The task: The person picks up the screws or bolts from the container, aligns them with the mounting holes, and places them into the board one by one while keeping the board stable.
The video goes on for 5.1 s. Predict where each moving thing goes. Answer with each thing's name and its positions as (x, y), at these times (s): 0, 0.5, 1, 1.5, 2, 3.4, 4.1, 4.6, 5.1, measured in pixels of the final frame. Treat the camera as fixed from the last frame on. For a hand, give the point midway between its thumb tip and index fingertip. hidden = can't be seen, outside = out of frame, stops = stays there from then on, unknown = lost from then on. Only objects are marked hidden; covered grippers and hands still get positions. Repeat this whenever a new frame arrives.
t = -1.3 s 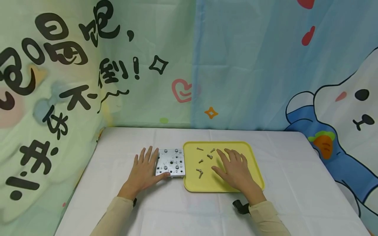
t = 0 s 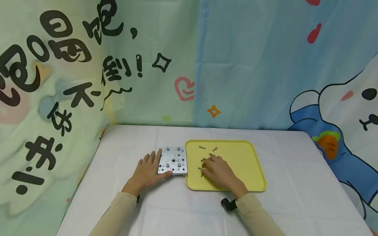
slim silver screw: (200, 168) (200, 170) (201, 169) (197, 167) (192, 169) (196, 170) stops
right hand: (214, 165) (214, 165) (215, 165) (211, 164) stops

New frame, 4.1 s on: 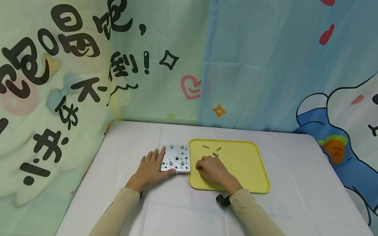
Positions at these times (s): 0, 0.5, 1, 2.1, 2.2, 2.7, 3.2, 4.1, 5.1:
slim silver screw: (199, 169) (199, 170) (199, 169) (187, 165) stops
right hand: (210, 166) (211, 166) (212, 165) (199, 162) (199, 163) (201, 163) (216, 162) (221, 166) (221, 165)

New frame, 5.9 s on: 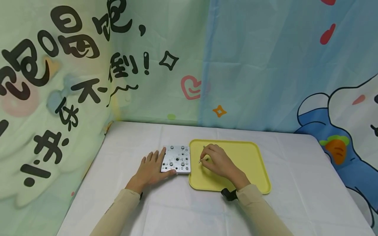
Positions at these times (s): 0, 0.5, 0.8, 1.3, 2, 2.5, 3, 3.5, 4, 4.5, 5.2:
silver screw: (200, 162) (188, 157) stops
small silver screw: (219, 149) (219, 149) (219, 149) (219, 149) (219, 149) (219, 149) (219, 149) (219, 149) (220, 151) (214, 151) (193, 156)
right hand: (213, 157) (202, 153) (202, 152) (201, 153) (222, 149) (234, 147) (231, 145) (231, 147) (233, 148) (227, 149) (208, 152)

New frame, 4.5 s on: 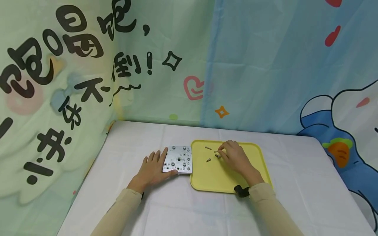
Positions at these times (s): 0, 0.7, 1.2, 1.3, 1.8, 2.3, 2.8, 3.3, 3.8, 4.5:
small silver screw: (216, 151) (195, 156) (182, 164) (181, 165) (179, 167) stops
right hand: (229, 150) (210, 153) (197, 159) (196, 161) (194, 163) (194, 161) (212, 151) (220, 153) (220, 157) (220, 156)

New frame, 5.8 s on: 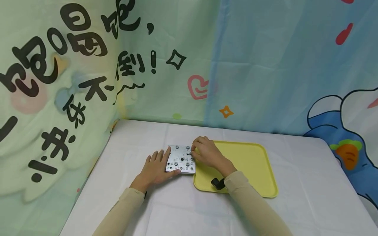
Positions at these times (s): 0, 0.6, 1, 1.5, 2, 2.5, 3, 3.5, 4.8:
long thin silver screw: (212, 148) (212, 148) (212, 148) (212, 148) (212, 148) (210, 147) (209, 149) (208, 153) (192, 150)
right hand: (204, 150) (202, 149) (201, 150) (210, 148) (222, 146) (220, 145) (222, 147) (221, 148) (207, 145)

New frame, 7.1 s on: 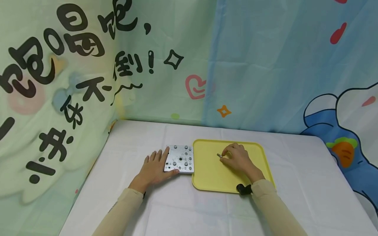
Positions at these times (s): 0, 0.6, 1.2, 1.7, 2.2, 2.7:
thick silver bolt: (219, 155) (217, 156) (211, 155) (200, 152) (188, 154) (182, 157)
right hand: (232, 155) (229, 154) (223, 153) (212, 150) (201, 151) (197, 154)

